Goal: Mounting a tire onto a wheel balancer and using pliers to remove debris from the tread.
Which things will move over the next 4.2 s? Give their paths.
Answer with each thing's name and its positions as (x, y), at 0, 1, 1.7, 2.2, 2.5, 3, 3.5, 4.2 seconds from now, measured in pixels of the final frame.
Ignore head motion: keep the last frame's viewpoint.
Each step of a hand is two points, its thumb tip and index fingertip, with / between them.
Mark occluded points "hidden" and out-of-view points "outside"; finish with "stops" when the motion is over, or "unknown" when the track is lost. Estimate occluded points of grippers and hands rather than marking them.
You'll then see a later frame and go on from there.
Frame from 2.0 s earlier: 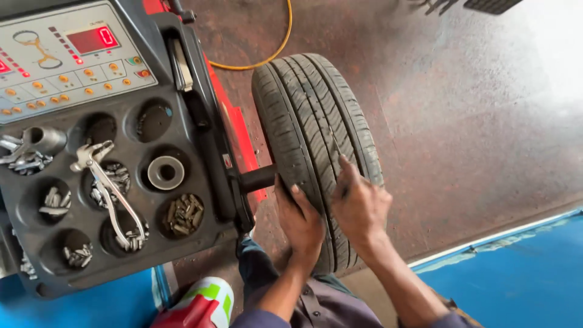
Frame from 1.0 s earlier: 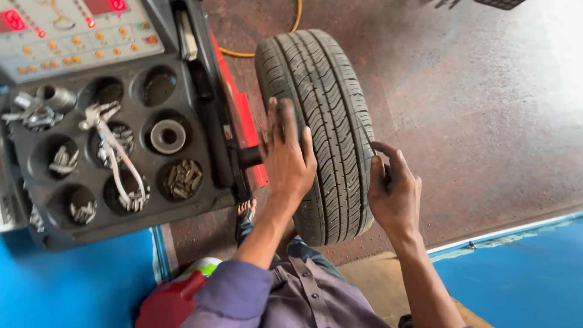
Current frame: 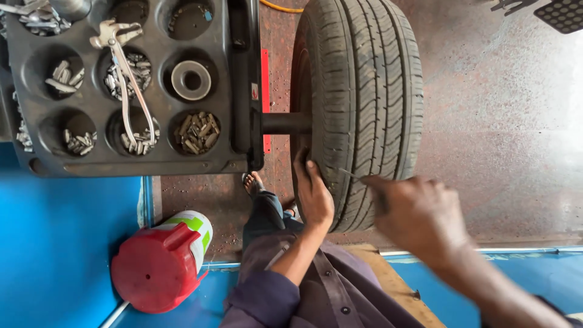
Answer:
black car tire: (357, 109) (369, 131) (372, 133) (373, 129) (372, 126) (373, 129) (376, 128) (380, 125)
black-handled screwdriver pick: (366, 181) (377, 147) (417, 143) (414, 162) (386, 154) (427, 146) (426, 135) (455, 119)
left hand: (309, 161)/(303, 146) (315, 168)/(295, 149) (351, 140)/(297, 120) (309, 130)/(289, 118) (310, 127)/(294, 115) (308, 139)/(295, 125) (312, 136)/(303, 124) (318, 138)/(307, 127)
right hand: (379, 194)/(361, 175) (390, 156)/(379, 150) (420, 157)/(405, 146) (425, 170)/(408, 160) (408, 146)/(404, 148) (429, 155)/(418, 146) (431, 139)/(417, 134) (460, 125)/(448, 117)

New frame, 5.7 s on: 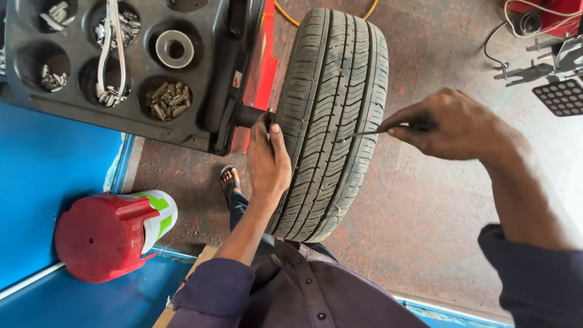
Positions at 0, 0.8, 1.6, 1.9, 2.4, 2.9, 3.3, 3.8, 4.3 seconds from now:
black car tire: (330, 124) (327, 127) (318, 104) (323, 90) (313, 117) (315, 116) (317, 113) (310, 125) (308, 111)
black-handled screwdriver pick: (383, 130) (407, 135) (329, 124) (332, 102) (354, 89) (350, 78) (357, 106) (322, 112) (330, 97)
left hand: (275, 126)/(267, 114) (274, 148)/(267, 128) (281, 129)/(270, 108) (281, 113)/(272, 92) (275, 128)/(268, 107) (284, 94)/(271, 87) (265, 120)/(251, 105) (256, 131)/(251, 117) (257, 125)/(253, 113)
right hand: (392, 139)/(385, 133) (389, 154)/(379, 142) (323, 139)/(333, 119) (320, 125)/(331, 106) (355, 84)/(357, 74) (359, 88)/(346, 86) (358, 113)/(349, 108) (327, 115)/(314, 110) (328, 103)/(321, 98)

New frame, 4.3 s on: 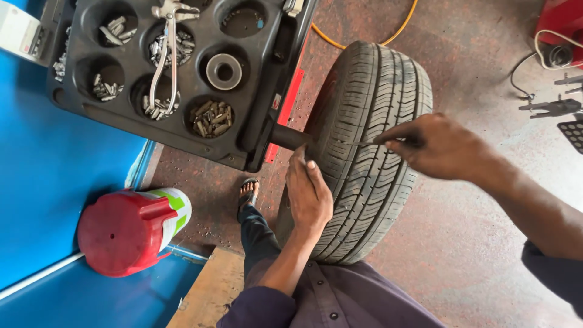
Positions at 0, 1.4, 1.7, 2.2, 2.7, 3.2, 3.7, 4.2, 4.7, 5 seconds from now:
black car tire: (360, 151) (368, 154) (366, 150) (369, 163) (373, 167) (371, 167) (371, 165) (371, 152) (369, 156) (373, 158)
black-handled screwdriver pick: (384, 142) (405, 173) (399, 177) (400, 163) (417, 182) (394, 169) (422, 226) (379, 221) (371, 202) (371, 239)
left hand: (311, 161)/(303, 145) (313, 150)/(310, 142) (313, 152)/(307, 145) (310, 167)/(308, 156) (313, 169)/(313, 155) (322, 168)/(317, 157) (324, 170)/(316, 157) (332, 172)/(320, 154) (329, 180)/(319, 157) (363, 209)/(387, 182)
right hand: (383, 148)/(374, 141) (433, 188)/(400, 170) (428, 194)/(397, 175) (407, 163)/(396, 159) (415, 190)/(407, 182) (402, 174)/(391, 169) (406, 229)/(401, 215) (375, 232)/(379, 216) (361, 209)/(379, 195) (369, 240)/(382, 230)

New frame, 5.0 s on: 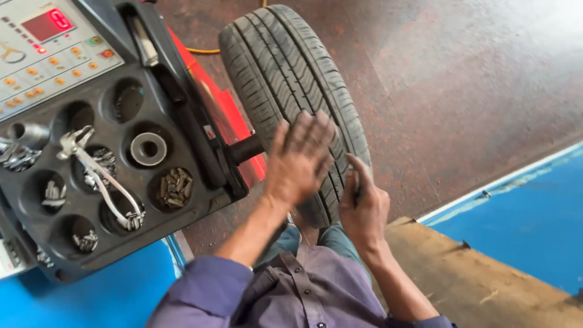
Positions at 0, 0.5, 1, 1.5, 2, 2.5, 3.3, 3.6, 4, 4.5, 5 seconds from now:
black car tire: (296, 109) (298, 104) (299, 88) (294, 90) (283, 102) (276, 101) (297, 98) (298, 108) (290, 112) (293, 101) (295, 99)
black-handled screwdriver pick: (352, 167) (335, 155) (325, 152) (317, 147) (313, 159) (343, 160) (362, 172) (345, 167) (345, 188) (361, 177) (351, 162)
left hand: (327, 151)/(322, 116) (299, 115)/(291, 80) (296, 120)/(289, 85) (296, 125)/(291, 89) (299, 134)/(295, 100) (283, 109)/(252, 70) (304, 142)/(298, 108) (290, 142)/(291, 109) (265, 128)/(241, 107) (264, 131)/(243, 113) (265, 130)/(244, 111)
right hand: (351, 169)/(353, 152) (337, 163)/(337, 146) (313, 164)/(324, 144) (310, 165)/(323, 146) (315, 163)/(323, 147) (336, 159)/(343, 147) (357, 167)/(361, 160) (337, 165)/(351, 163) (340, 182)/(349, 171) (360, 174)/(363, 163) (344, 160)/(352, 153)

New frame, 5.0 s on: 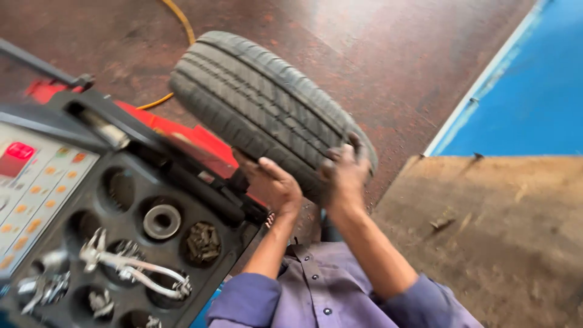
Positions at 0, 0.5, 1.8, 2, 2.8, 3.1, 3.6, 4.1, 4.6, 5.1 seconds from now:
black car tire: (273, 117) (261, 128) (271, 130) (271, 130) (259, 124) (253, 127) (255, 127) (255, 125) (263, 133) (269, 137)
black-handled screwdriver pick: (350, 146) (318, 139) (320, 122) (312, 143) (278, 122) (275, 121) (264, 119) (267, 120) (271, 115) (335, 138)
left hand: (262, 158)/(234, 150) (256, 160)/(231, 154) (254, 167)/(238, 159) (261, 163)/(239, 161) (242, 150)/(221, 147) (242, 152)/(220, 148) (242, 153)/(220, 148) (240, 150)/(218, 146) (235, 144)/(212, 140) (299, 141)/(266, 122)
right hand: (343, 147)/(346, 137) (322, 138)/(316, 130) (324, 123)/(308, 117) (321, 148)/(307, 138) (281, 127)/(270, 111) (283, 130)/(270, 117) (281, 138)/(263, 117) (281, 129)/(267, 111) (276, 122)/(266, 101) (341, 139)/(335, 130)

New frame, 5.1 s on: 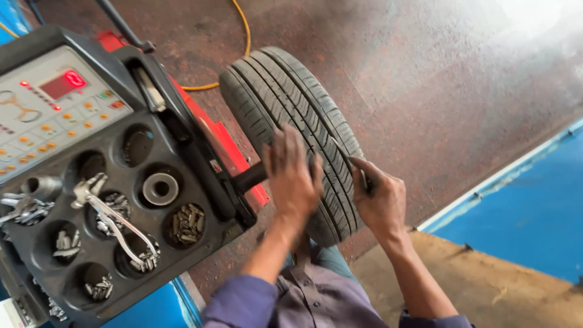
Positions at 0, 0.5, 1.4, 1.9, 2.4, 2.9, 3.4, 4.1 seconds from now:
black car tire: (294, 141) (305, 131) (297, 138) (298, 123) (294, 125) (295, 135) (299, 140) (312, 137)
black-handled screwdriver pick: (351, 162) (360, 183) (344, 172) (342, 172) (329, 148) (322, 144) (306, 119) (356, 180)
left hand: (318, 154)/(296, 127) (308, 150)/(285, 123) (307, 159)/(292, 138) (304, 160)/(289, 136) (292, 149)/(279, 124) (291, 149)/(277, 125) (281, 134)/(267, 111) (319, 152)/(307, 131)
right hand: (355, 165)/(353, 155) (361, 189)/(359, 179) (344, 179)/(341, 167) (345, 179)/(341, 167) (334, 160)/(329, 146) (329, 160)/(325, 140) (313, 134)/(308, 116) (359, 184)/(355, 170)

